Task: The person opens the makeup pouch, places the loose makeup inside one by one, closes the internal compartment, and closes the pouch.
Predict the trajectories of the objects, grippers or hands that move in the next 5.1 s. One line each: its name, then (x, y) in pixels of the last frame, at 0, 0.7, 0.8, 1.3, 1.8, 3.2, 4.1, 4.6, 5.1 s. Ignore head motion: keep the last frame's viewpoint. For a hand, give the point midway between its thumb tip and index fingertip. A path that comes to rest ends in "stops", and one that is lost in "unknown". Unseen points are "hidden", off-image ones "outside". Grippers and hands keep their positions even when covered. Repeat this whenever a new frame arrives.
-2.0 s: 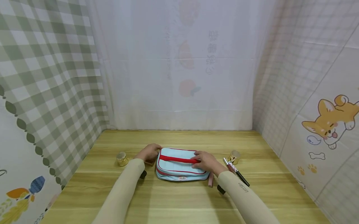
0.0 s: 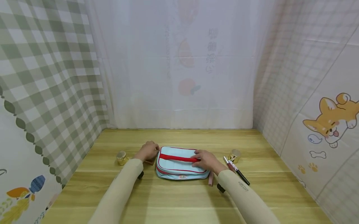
left hand: (161, 152) (158, 154) (158, 153) (158, 155) (155, 158) (157, 179) (171, 183) (169, 160) (170, 162)

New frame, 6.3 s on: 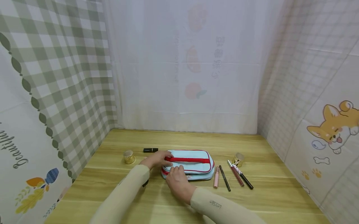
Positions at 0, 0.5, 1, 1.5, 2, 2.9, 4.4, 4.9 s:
right hand: (175, 178) (179, 181) (178, 179) (184, 181) (201, 181) (225, 165) (226, 162) (219, 155)

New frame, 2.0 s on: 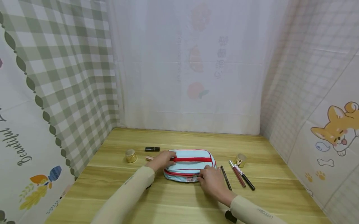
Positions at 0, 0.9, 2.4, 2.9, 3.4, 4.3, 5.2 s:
right hand: (202, 181) (226, 165) (227, 163) (221, 155) (215, 148) (213, 148) (211, 167)

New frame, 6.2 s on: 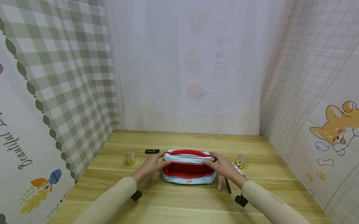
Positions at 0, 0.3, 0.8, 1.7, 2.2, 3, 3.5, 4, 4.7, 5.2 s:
left hand: (172, 157) (171, 153) (172, 146) (172, 145) (172, 144) (173, 143) (173, 144) (175, 149) (177, 157) (178, 160)
right hand: (210, 157) (212, 152) (213, 146) stops

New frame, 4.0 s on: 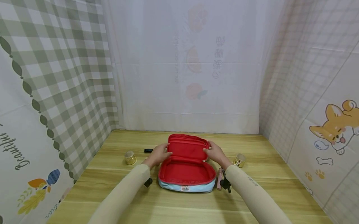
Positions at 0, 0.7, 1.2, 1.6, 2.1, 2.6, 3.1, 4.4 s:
left hand: (174, 149) (176, 156) (177, 160) (175, 165) (173, 172) (169, 177) (169, 178) unknown

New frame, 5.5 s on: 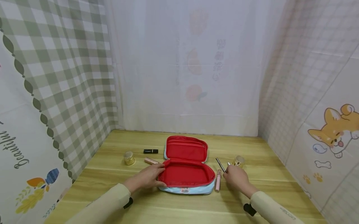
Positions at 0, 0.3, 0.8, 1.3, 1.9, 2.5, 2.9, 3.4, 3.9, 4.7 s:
thin black makeup pencil: (223, 169) (222, 168) (219, 165) (215, 162) (210, 160) (209, 159) (209, 158) (206, 157) (201, 149) (198, 143)
left hand: (168, 179) (168, 178) (170, 165) (169, 146) (169, 142) (170, 145) (169, 142) (175, 138) stops
right hand: (231, 178) (229, 175) (225, 170) (221, 165) (217, 164) (215, 163) (215, 163) (212, 160) (208, 152) (207, 143)

